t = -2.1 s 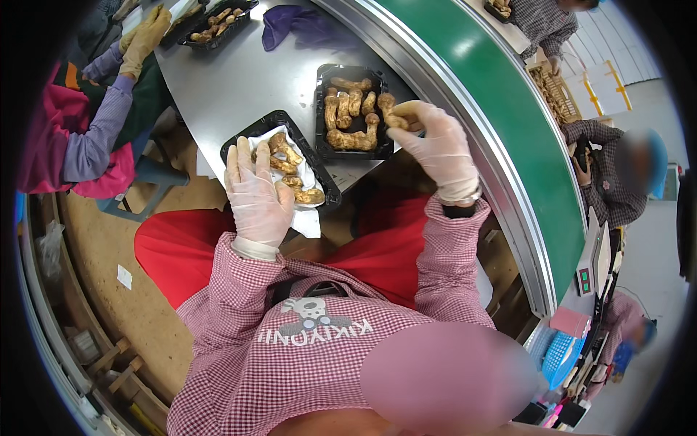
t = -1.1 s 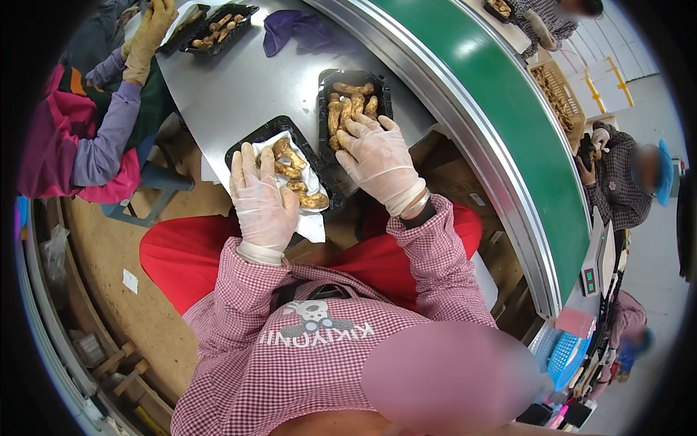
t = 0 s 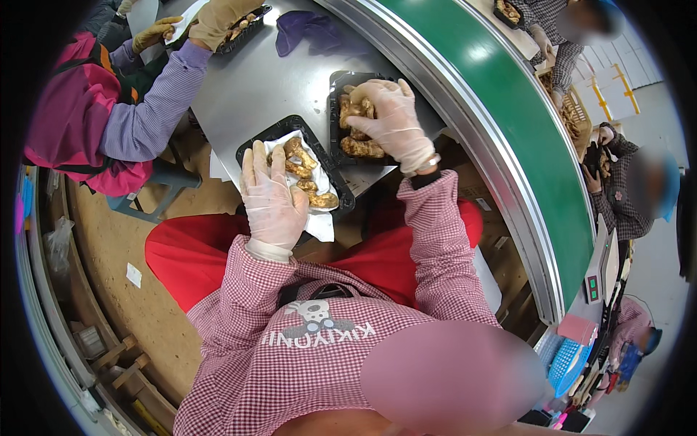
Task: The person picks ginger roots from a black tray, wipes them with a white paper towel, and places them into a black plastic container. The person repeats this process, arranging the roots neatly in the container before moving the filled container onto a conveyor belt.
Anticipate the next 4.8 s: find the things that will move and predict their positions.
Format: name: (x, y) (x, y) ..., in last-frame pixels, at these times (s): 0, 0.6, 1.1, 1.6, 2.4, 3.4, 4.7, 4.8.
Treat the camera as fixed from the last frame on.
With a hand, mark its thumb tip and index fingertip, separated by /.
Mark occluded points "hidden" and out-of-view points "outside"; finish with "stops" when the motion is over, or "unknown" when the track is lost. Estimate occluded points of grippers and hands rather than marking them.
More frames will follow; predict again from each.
crumpled white paper liner: (300, 179) (300, 179) (300, 179) (300, 179) (300, 179) (286, 189) (296, 184) (293, 184)
slender ginger root: (364, 91) (364, 91) (364, 91) (361, 91) (357, 89) (279, 161) (293, 153) (289, 158)
short brown ginger root: (300, 153) (300, 153) (300, 153) (300, 153) (300, 153) hidden hidden (310, 138)
small ginger root: hidden hidden hidden hidden hidden (232, 157) (285, 174) (285, 175)
left hand: (292, 189)/(276, 147) (291, 189)/(276, 147) (290, 189)/(275, 147) (293, 189)/(278, 148) (293, 188)/(278, 146) (228, 167)/(216, 142) (295, 172)/(279, 158) (297, 179)/(279, 163)
right hand: (351, 116)/(358, 101) (388, 128)/(383, 119) (353, 142)/(353, 129) (362, 108)/(364, 98) (354, 90)/(359, 86) (285, 164)/(289, 157) (306, 158)/(311, 150) (299, 153)/(312, 142)

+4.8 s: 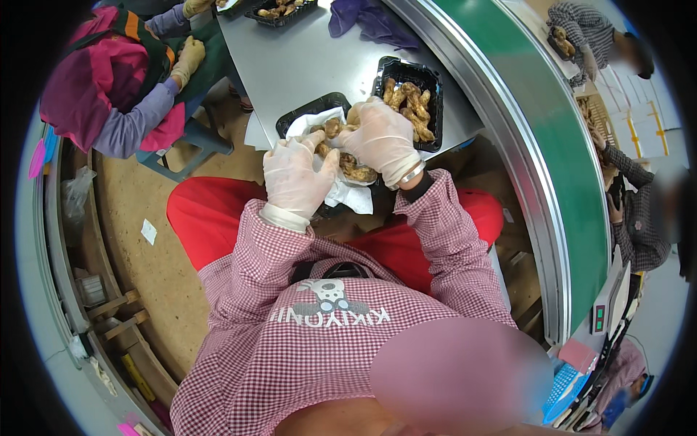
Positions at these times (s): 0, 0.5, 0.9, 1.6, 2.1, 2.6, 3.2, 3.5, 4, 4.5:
crumpled white paper liner: (330, 158) (340, 155) (334, 155) (343, 154) (345, 145) (347, 130) (340, 150) stops
short brown ginger root: (354, 117) (419, 93) (419, 86) hidden hidden hidden hidden hidden hidden hidden
left hand: (335, 154)/(320, 136) (341, 146)/(336, 136) (333, 147)/(330, 141) (334, 154)/(311, 121) (352, 176)/(318, 120) (354, 139)/(332, 100) (356, 132)/(345, 93) (351, 131)/(345, 92) (335, 134)/(332, 96) (335, 139)/(332, 97)
right hand: (341, 129)/(355, 122) (412, 87)/(423, 83) (425, 61)/(425, 57) (353, 180)/(357, 160) (358, 170)/(364, 156) (356, 142)/(353, 120) (409, 190)/(403, 179) (392, 189)/(393, 186) (367, 140)/(368, 138) (370, 135)/(371, 132)

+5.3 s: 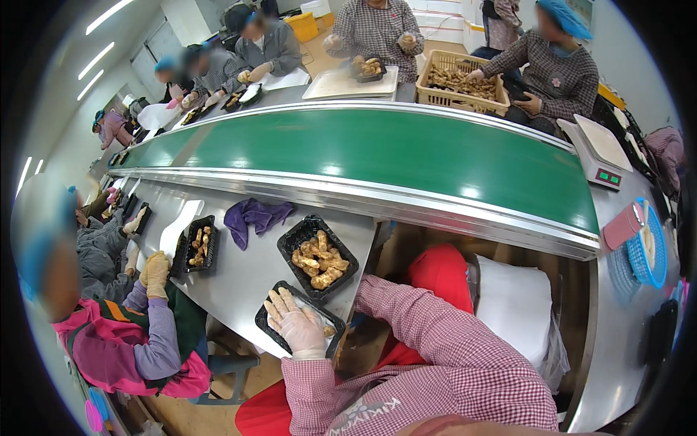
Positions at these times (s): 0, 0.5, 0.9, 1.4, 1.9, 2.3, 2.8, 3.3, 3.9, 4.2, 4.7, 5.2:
long white paper towel: hidden hidden (338, 312) (275, 328) (262, 302) (284, 308) (299, 289) (276, 299) (280, 298) (272, 299) (279, 297) (281, 297)
left hand: (305, 308)/(280, 288) (304, 299)/(284, 285) (368, 367)/(388, 341) (242, 327)/(242, 301) (223, 290)/(214, 288) (289, 324)/(284, 308) (273, 293)/(282, 279) (226, 291)/(235, 284) (300, 337)/(275, 330) (329, 337)/(318, 317) (333, 337)/(325, 322) (338, 335)/(335, 318)
right hand: (330, 278)/(328, 273) (363, 315)/(359, 311) (335, 291)/(327, 284) (290, 327)/(271, 293) (287, 304)/(283, 295) (292, 335)/(280, 329) (298, 293)/(281, 273) (299, 306)/(281, 293) (309, 296)/(295, 279) (315, 304)/(297, 282) (328, 305)/(330, 299) (325, 268)/(314, 254)

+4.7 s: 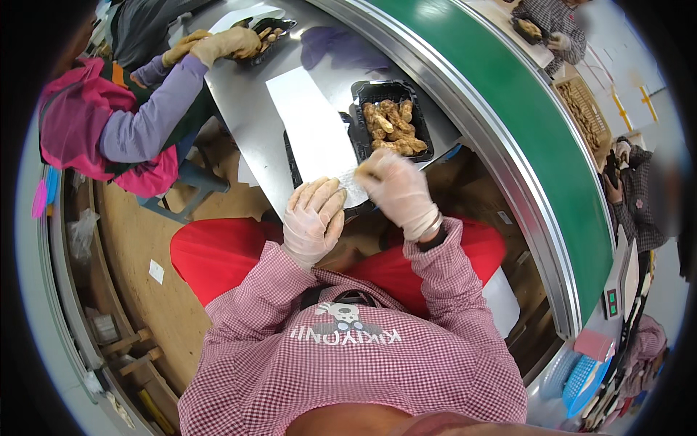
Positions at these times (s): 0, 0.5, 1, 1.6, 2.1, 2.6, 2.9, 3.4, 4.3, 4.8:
long white paper towel: (316, 135) (318, 136) (317, 136) (320, 138) (317, 140) (315, 136) (314, 136) (316, 137) (330, 142) (330, 140)
thick curved ginger root: (389, 147) (382, 138) (344, 194) (343, 198) (330, 200) (330, 200) (330, 200) (331, 203) (340, 200) (340, 200)
round-capped ginger root: hidden hidden hidden hidden (409, 133) (331, 184) stops
left hand: (338, 212)/(344, 192) (344, 214)/(356, 195) (345, 214)/(350, 199) (337, 205)/(339, 191) (326, 210)/(308, 177) (321, 199)/(320, 178) (320, 201)/(322, 179) (330, 205)/(327, 181) (317, 191)/(320, 166) (331, 191)/(339, 172)
right hand: (360, 178)/(365, 174) (381, 141)/(380, 121) (371, 197)/(360, 180) (370, 169)/(368, 162) (403, 141)/(404, 126) (341, 187)/(337, 168) (350, 195)/(352, 160) (343, 203)/(347, 179) (353, 163)/(345, 156) (393, 116)/(404, 108)

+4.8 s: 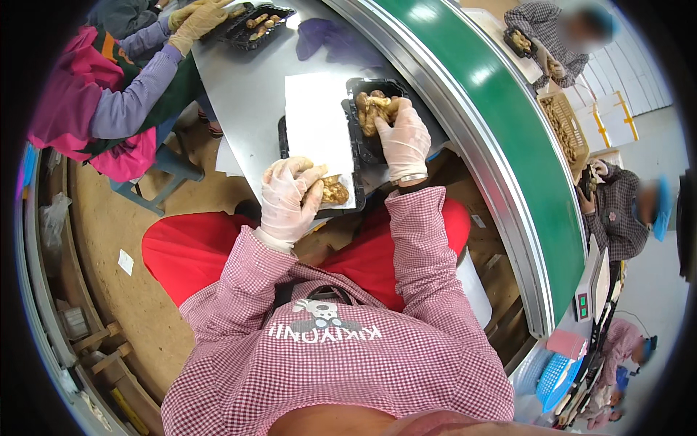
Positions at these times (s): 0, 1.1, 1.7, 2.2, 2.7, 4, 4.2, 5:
golden ginger root: (383, 105) (331, 164) (335, 160) (332, 159) (318, 158) (312, 158) (309, 157) (333, 167)
pale-stemmed ginger root: hidden (364, 114) (370, 112) (312, 169) (314, 169) (302, 161) (298, 166) (315, 165)
left hand: (315, 187)/(325, 168) (313, 187)/(312, 170) (306, 185)/(302, 171) (295, 179)/(297, 160) (299, 172)/(297, 161) (291, 163)/(290, 149) (290, 167)/(288, 161) (297, 160)/(298, 152)
right hand: (381, 116)/(393, 109) (339, 172)/(338, 163) (360, 121)/(375, 119) (342, 158)/(346, 143) (339, 160)/(335, 149) (315, 157)/(323, 152) (315, 162)/(323, 155) (338, 149)/(346, 115)

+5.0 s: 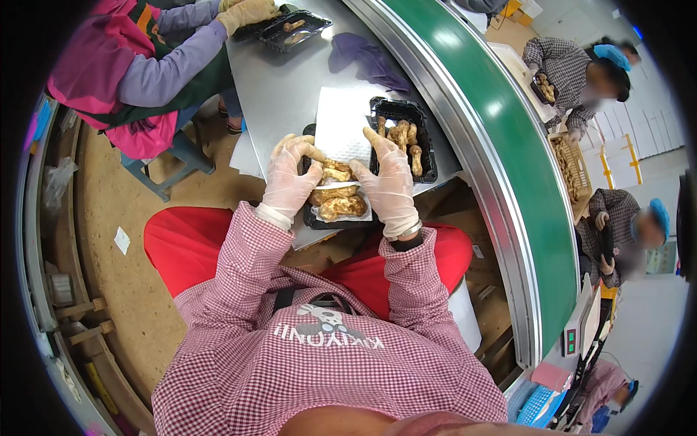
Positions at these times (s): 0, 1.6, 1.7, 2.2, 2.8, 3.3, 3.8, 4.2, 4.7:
tan ginger root: (403, 133) (349, 165) (350, 166) (360, 164) stops
tan ginger root: hidden (404, 132) (404, 132) (401, 132) (329, 160) (334, 161) (332, 162) (340, 163) (342, 163)
club-shaped ginger root: (416, 159) (416, 159) (416, 159) (416, 159) (416, 159) (416, 159) (416, 159) (416, 159) (416, 142)
left hand: (315, 167)/(317, 160) (328, 173)/(329, 163) (320, 168)/(326, 163) (319, 167)/(330, 164) (314, 161)/(317, 151) (317, 160)/(318, 150) (323, 161)/(322, 154) (322, 164)/(330, 152) (325, 169)/(343, 152)
right hand: (356, 162)/(369, 131) (362, 168)/(366, 159) (364, 168)/(365, 162) (384, 139)/(400, 130) (341, 162)/(339, 150) (346, 153)/(353, 150) (342, 151)/(362, 114) (355, 146)/(368, 114) (415, 144)/(421, 137)

